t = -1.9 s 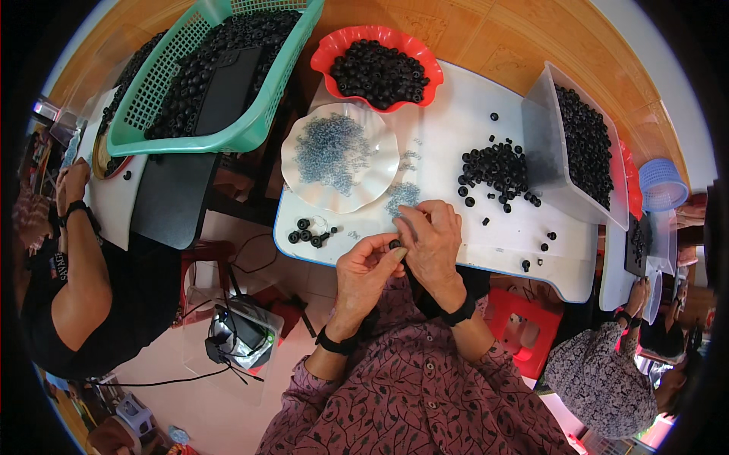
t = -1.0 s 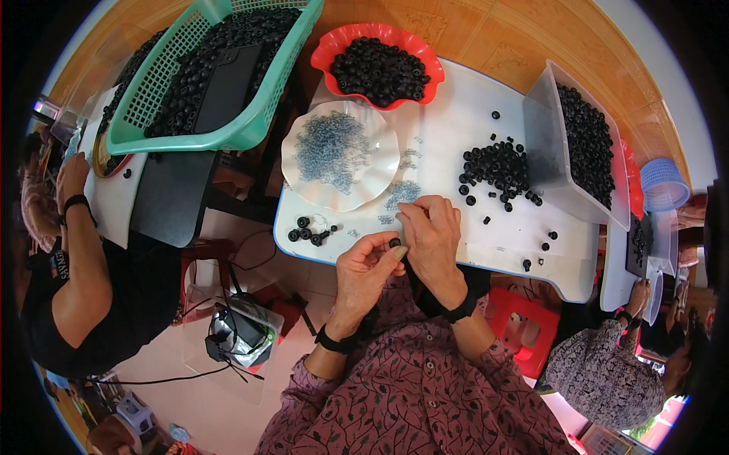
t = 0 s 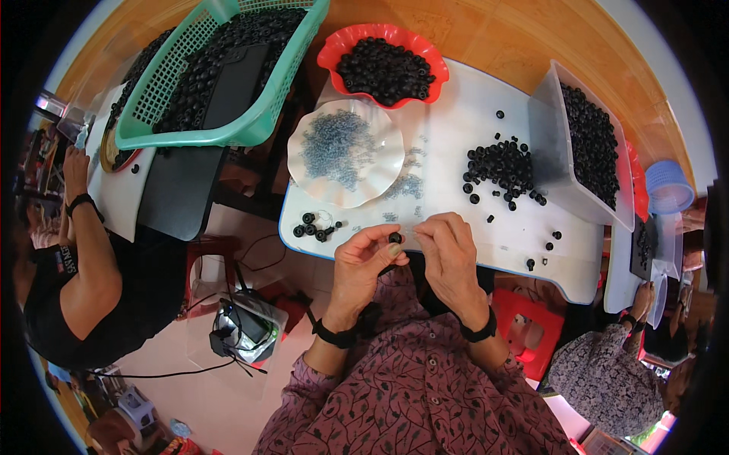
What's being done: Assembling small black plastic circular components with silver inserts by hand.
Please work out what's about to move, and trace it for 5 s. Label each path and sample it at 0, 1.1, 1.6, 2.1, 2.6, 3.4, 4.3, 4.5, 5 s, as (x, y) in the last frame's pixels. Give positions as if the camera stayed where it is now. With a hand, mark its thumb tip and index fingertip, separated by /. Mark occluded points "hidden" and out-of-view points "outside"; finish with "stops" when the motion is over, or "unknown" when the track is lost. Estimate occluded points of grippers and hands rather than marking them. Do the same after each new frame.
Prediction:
black round plastic shell: (395, 238) (433, 274) (456, 256) (454, 247) (472, 240) (484, 241) stops
small black plastic plunger: (490, 218) (490, 218) (490, 218) (485, 218) (486, 235) (499, 243) stops
tiny silver spring: (412, 232) hidden (464, 249) hidden hidden hidden hidden hidden hidden
left hand: (397, 246)/(397, 227) (432, 280)/(441, 265) (449, 254)/(460, 248) (448, 245)/(457, 238) (466, 238)/(476, 229) (476, 237)/(488, 229) stops
right hand: (424, 235)/(422, 230) (446, 273)/(452, 274) (470, 252)/(472, 255) (484, 221)/(487, 217) (488, 240)/(486, 225) (498, 248)/(498, 239) stops

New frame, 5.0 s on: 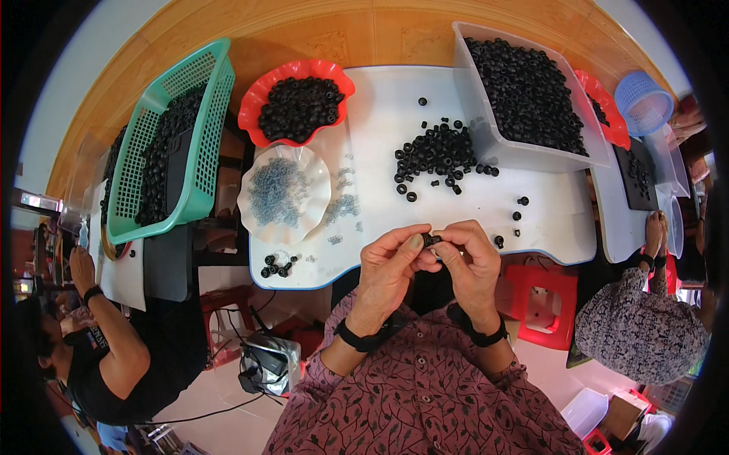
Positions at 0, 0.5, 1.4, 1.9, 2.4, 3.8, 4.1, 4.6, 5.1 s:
black round plastic shell: (426, 240) (425, 240) (424, 245) (425, 249) hidden (390, 247) (397, 246) stops
left hand: (415, 237)/(427, 226) (413, 237)/(425, 225) (417, 244)/(423, 230) (415, 249)/(419, 236) (421, 249)/(421, 238) (383, 246)/(396, 232) (389, 247)/(401, 232) (383, 246)/(396, 231) (379, 247)/(399, 227)
right hand: (440, 245)/(440, 235) (440, 245)/(440, 236) (436, 246)/(440, 238) (431, 254)/(436, 247) (427, 259)/(432, 251) (402, 434)/(393, 428) (405, 436)/(395, 431) (395, 450)/(389, 445) (439, 249)/(440, 240)

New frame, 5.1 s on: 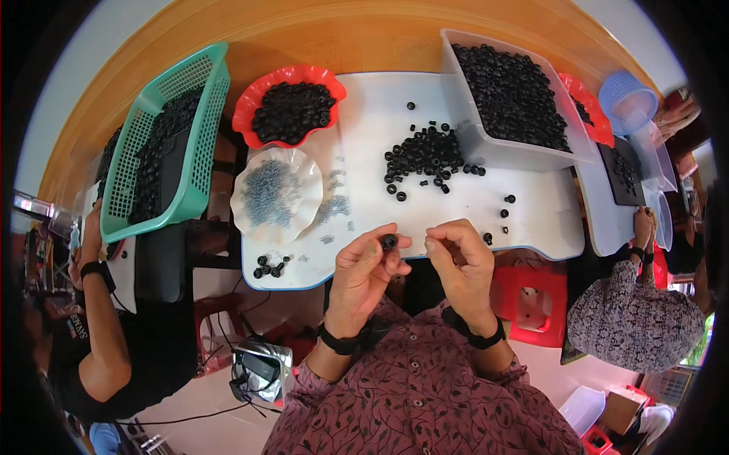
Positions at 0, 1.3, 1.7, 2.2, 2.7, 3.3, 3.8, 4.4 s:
black round plastic shell: (388, 242) (423, 253) (421, 253) (421, 258) stops
left hand: (372, 242)/(390, 223) (416, 262)/(419, 243) (417, 262)/(419, 244) (419, 266)/(418, 246) (419, 264)/(421, 245) (414, 263)/(416, 243) stops
right hand: (430, 243)/(430, 234) (433, 259)/(433, 249) (433, 258)/(433, 248) (435, 259)/(432, 249) (434, 259)/(431, 248) (433, 259)/(430, 249) (430, 259)/(430, 249) (424, 262)/(425, 253)

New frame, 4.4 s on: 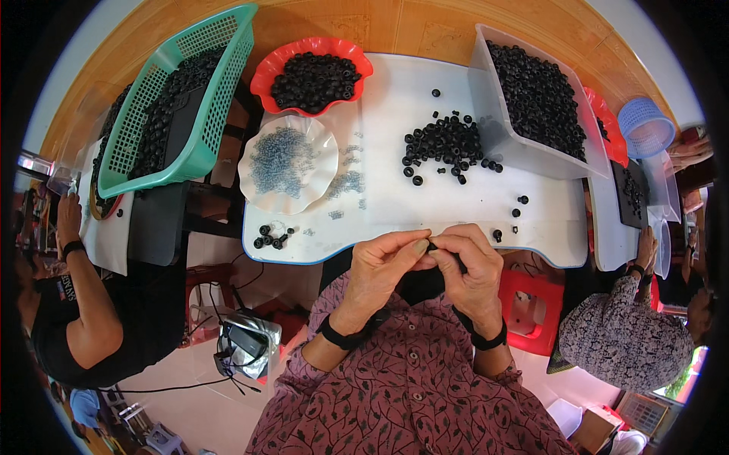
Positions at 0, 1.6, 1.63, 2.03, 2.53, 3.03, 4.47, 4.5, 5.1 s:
black round plastic shell: (431, 246) (415, 236) (414, 236) (409, 232) (402, 227) (333, 196) hidden hidden hidden
left hand: (421, 247)/(427, 231) (408, 236)/(419, 227) (408, 235)/(419, 227) (403, 236)/(414, 225) (385, 223)/(407, 214) (317, 189)/(336, 184) (300, 129)/(310, 123) (303, 136)/(314, 130) (360, 212)/(361, 199)
right hand: (437, 249)/(440, 240) (398, 247)/(412, 217) (398, 247)/(413, 217) (393, 243)/(408, 215) (426, 242)/(424, 210) (445, 219)/(450, 207) stops

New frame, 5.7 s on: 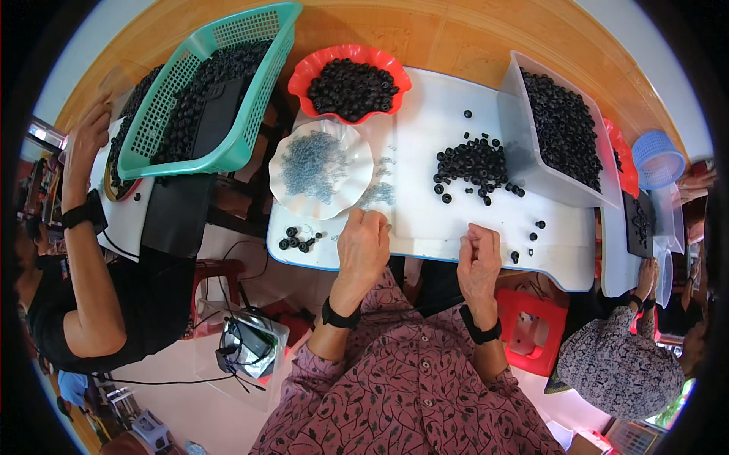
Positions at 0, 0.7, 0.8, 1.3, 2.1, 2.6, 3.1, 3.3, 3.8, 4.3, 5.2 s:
black round plastic shell: (447, 198) (447, 198) (447, 198) (447, 198) (447, 198) (447, 198) (447, 198) (445, 202) (441, 210) (442, 224) (442, 242)
tiny silver spring: hidden hidden hidden hidden (436, 239) (445, 237) (459, 233) (459, 234) (461, 237) (465, 237) (449, 244)
left hand: (383, 225)/(382, 221) (353, 230)/(353, 224) (352, 230)/(353, 224) (365, 236)/(366, 228) (430, 238)/(429, 236) (441, 227)/(443, 230) (445, 210)/(445, 197) (447, 209)/(446, 194) (445, 217)/(443, 205) (440, 231)/(446, 215) (440, 251)/(445, 233)
right hand: (468, 240)/(472, 227) (424, 237)/(423, 229) (407, 235)/(406, 225) (396, 233)/(395, 229) (441, 241)/(433, 246) (456, 237)/(447, 239) (460, 238)/(461, 236) (462, 238)/(462, 235) (462, 242)/(465, 240) (468, 244)/(469, 241) (453, 250)/(455, 247)

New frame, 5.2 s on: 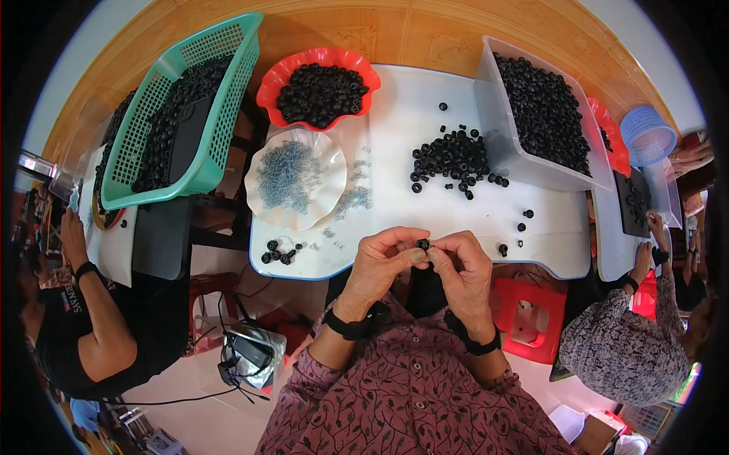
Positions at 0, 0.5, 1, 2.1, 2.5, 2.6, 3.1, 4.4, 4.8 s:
black round plastic shell: (423, 243) (423, 253) (418, 249) (408, 238) (412, 241) stops
small black plastic plunger: (449, 187) (449, 187) (449, 187) (447, 195) (424, 231) (427, 232) (425, 230) (420, 242) (421, 240)
left hand: (421, 253)/(426, 233) (420, 260)/(427, 244) (411, 254)/(421, 240) (401, 240)/(411, 228) (407, 243)/(417, 228) stops
right hand: (434, 250)/(437, 247) (431, 255)/(436, 253) (430, 251)/(430, 250) (452, 198)/(453, 193) (433, 235)/(433, 226) (432, 237)/(432, 225) (432, 236)/(433, 222) (424, 248)/(424, 237) (425, 248)/(424, 237)

